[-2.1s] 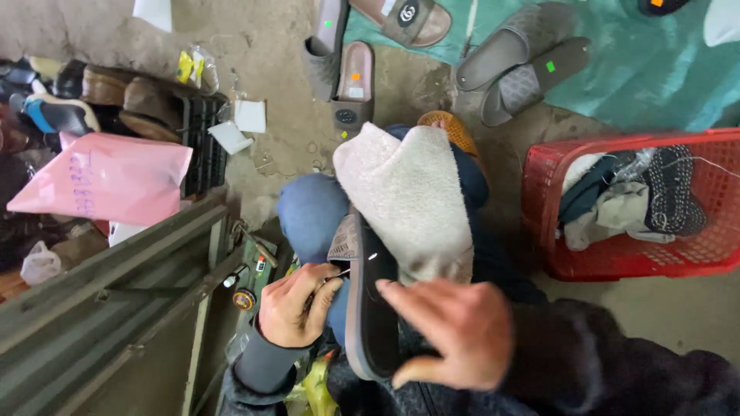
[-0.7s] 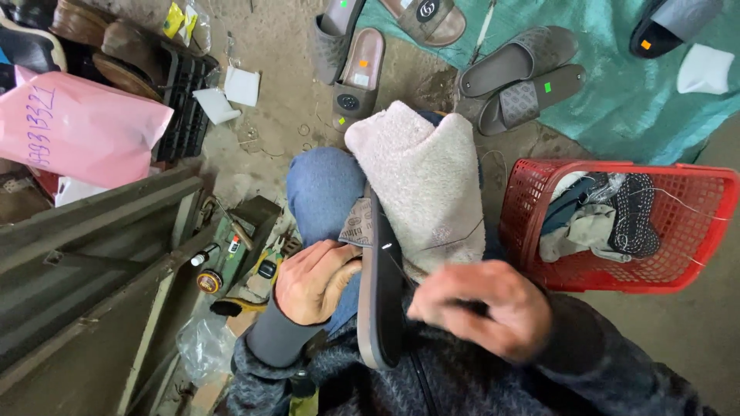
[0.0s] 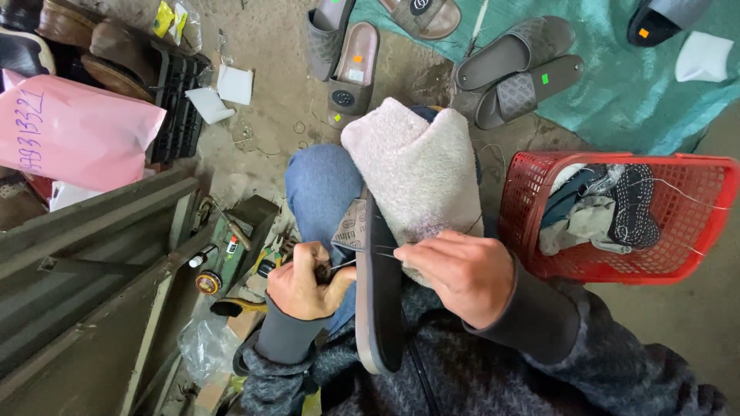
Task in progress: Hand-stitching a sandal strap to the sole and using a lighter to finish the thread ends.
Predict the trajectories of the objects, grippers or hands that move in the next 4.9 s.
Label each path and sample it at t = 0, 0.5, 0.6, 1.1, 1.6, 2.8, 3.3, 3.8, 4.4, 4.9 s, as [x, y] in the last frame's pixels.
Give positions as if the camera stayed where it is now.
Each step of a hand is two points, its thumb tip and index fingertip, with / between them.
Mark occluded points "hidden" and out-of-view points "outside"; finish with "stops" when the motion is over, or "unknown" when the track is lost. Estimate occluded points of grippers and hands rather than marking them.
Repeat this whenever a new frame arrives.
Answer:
gray slide sandal with lettered strap: [375, 277] [375, 277] [375, 277] [375, 277] [375, 289] [420, 224] [405, 263] [400, 266] [396, 262] [426, 219]
stitching awl: [327, 272] [274, 294] [271, 307] [298, 306] [351, 302] [377, 278] [385, 309] [372, 307] [356, 298] [364, 296]
left hand: [359, 276]/[323, 261] [302, 293]/[270, 286] [294, 305]/[268, 300] [316, 291]/[309, 308] [362, 285]/[357, 268] [387, 266]/[387, 250] [393, 295]/[400, 287] [386, 289]/[391, 280] [374, 276]/[380, 276] [380, 272]/[384, 268]
right hand: [407, 258]/[390, 253] [414, 248]/[404, 241] [417, 259]/[397, 247] [475, 323]/[449, 343] [376, 394]/[381, 276] [476, 160]/[482, 159] [529, 133]/[542, 121] [487, 193]/[490, 168] [496, 202]/[498, 226] [477, 230]/[466, 193]

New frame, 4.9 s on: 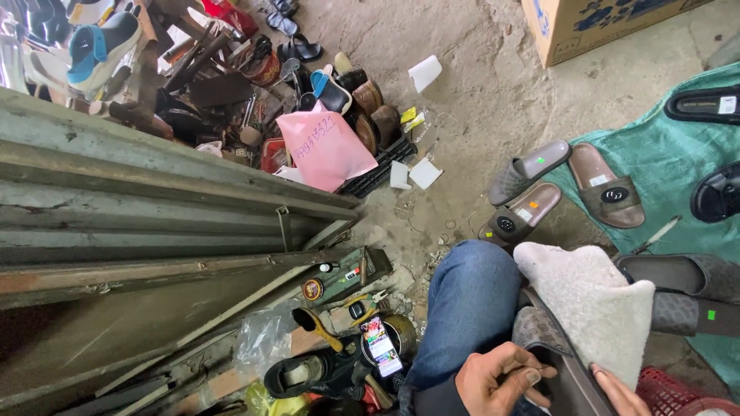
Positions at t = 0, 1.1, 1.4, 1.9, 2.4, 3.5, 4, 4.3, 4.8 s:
gray slide sandal with lettered strap: [560, 361] [552, 390] [569, 384] [617, 377] [613, 375] [616, 374] [611, 371] [610, 371] [585, 375]
stitching awl: [509, 377] [472, 336] [495, 354] [575, 394] [575, 414] [555, 388] [527, 373] [528, 391] [564, 373]
left hand: [536, 366]/[540, 365] [501, 333]/[501, 310] [529, 343]/[529, 330] [593, 379]/[593, 363] [578, 383]/[578, 364] [589, 382]/[580, 390] [559, 364]/[552, 370] [569, 383]/[560, 374] [547, 405]/[558, 370]
right hand: [590, 412]/[590, 368] outside outside/[638, 401] outside/[637, 380] outside/[647, 378] outside/[638, 377] outside/[639, 368] outside/[638, 374] outside/[627, 392]

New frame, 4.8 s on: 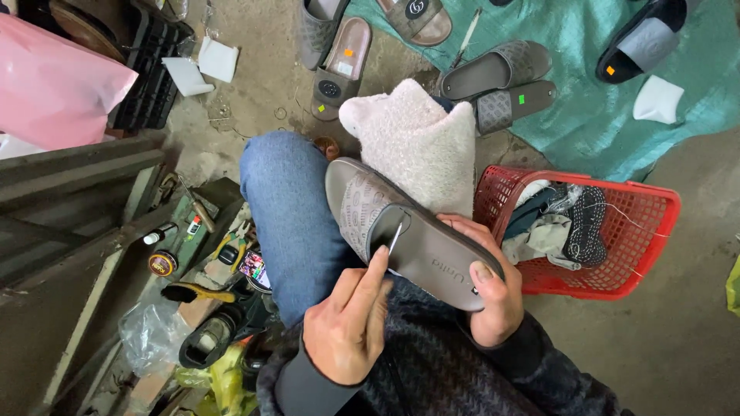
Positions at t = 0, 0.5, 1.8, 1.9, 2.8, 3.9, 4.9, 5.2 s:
stitching awl: [390, 248] [395, 243] [393, 251] [393, 251] [391, 249] [390, 250] [361, 271] [377, 255]
left hand: [384, 287]/[381, 251] [384, 280]/[390, 243] [392, 281]/[389, 241] [391, 281]/[389, 242] [389, 279]/[387, 241] [386, 280]/[385, 244] [376, 264]/[371, 243] [397, 238]/[389, 226]
right hand: [475, 261]/[452, 227] [469, 274]/[449, 232] [467, 277]/[447, 233] [468, 277]/[449, 233] [468, 275]/[449, 231] [468, 275]/[450, 230] [458, 269]/[448, 226] [460, 274]/[463, 262]

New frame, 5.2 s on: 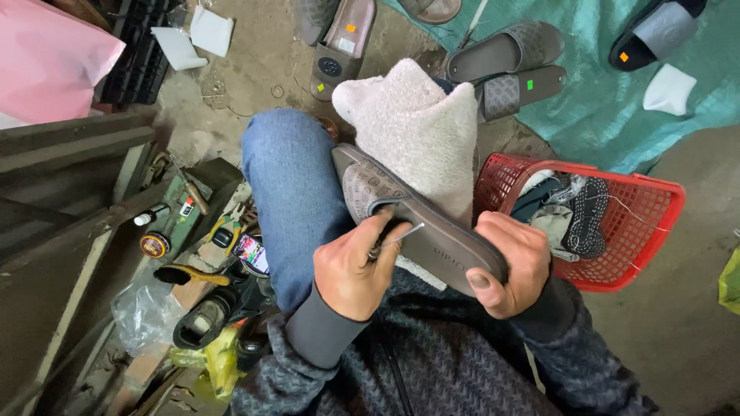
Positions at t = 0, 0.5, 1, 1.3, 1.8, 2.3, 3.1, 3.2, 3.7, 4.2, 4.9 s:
gray slide sandal with lettered strap: [416, 222] [410, 232] [424, 232] [437, 232] [436, 230] [439, 232] [388, 256] [388, 254] [359, 257] stops
stitching awl: [382, 246] [372, 245] [342, 258] [291, 248] [383, 256] [397, 244] [342, 243] [347, 238] [335, 224] [317, 230] [324, 225]
left hand: [403, 229]/[395, 216] [387, 227]/[389, 223] [366, 250]/[362, 242] [294, 277]/[294, 241] [356, 299]/[384, 256] [362, 297]/[396, 249] [321, 259]/[352, 234] [325, 253]/[355, 231] [330, 237]/[328, 225] [321, 230]/[331, 193] [333, 226]/[331, 189]
right hand: [469, 270]/[471, 255] [487, 189]/[511, 220] [480, 281]/[462, 231] [539, 263]/[486, 234] [524, 270]/[498, 244] [521, 271]/[491, 226] [425, 307]/[427, 257] [427, 295]/[424, 254] [433, 294]/[428, 241] [397, 244]/[397, 235] [380, 218]/[367, 197]

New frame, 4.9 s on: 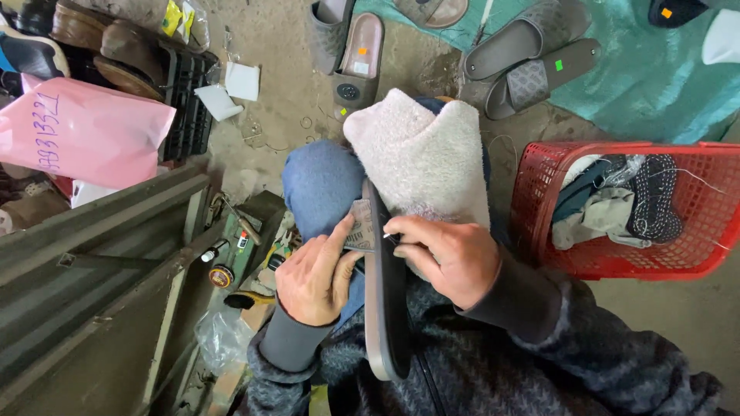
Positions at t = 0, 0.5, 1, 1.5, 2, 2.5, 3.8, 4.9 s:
gray slide sandal with lettered strap: [383, 277] [375, 271] [375, 271] [375, 271] [434, 245] [432, 239] [438, 237] [426, 248]
stitching awl: [347, 253] [326, 258] [287, 285] [302, 281] [330, 289] [339, 261] [392, 260] [352, 279]
left hand: [356, 252]/[350, 218] [362, 259]/[322, 231] [314, 286]/[280, 278] [320, 277]/[317, 282] [344, 277]/[343, 282] [362, 237]/[359, 227] [401, 242]/[401, 244] [376, 259]/[379, 252]
right hand: [397, 241]/[382, 223] [409, 226]/[395, 221] [417, 251]/[401, 258] [387, 405]/[387, 357] [462, 298]/[447, 236] [463, 292]/[451, 252] [476, 291]/[460, 238] [562, 338]/[549, 291]

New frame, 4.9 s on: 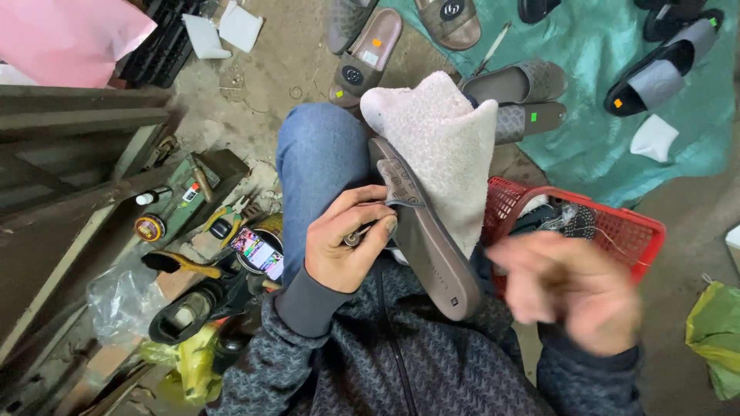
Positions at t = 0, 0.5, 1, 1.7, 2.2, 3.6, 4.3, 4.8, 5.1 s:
gray slide sandal with lettered strap: [423, 229] [434, 221] [436, 222] [406, 222] [405, 251] [422, 195] [457, 196] [462, 198] [467, 195]
stitching awl: [358, 236] [371, 242] [381, 237] [274, 249] [276, 225] [344, 217] [173, 199] [190, 191] [185, 196]
left hand: [389, 220]/[392, 215] [404, 226]/[403, 224] [417, 237]/[382, 188] [312, 226]/[293, 179] [303, 209]/[303, 171] [372, 211]/[339, 166] [187, 197]/[193, 200] [197, 201]/[187, 197] [196, 202]/[183, 206]
right hand: [581, 303]/[550, 275] [465, 311]/[481, 258] [485, 286]/[484, 275] [492, 249]/[504, 264] [529, 356]/[465, 297] [475, 181]/[478, 167] [493, 196]/[484, 193] [500, 202]/[494, 194] [501, 209]/[495, 198]

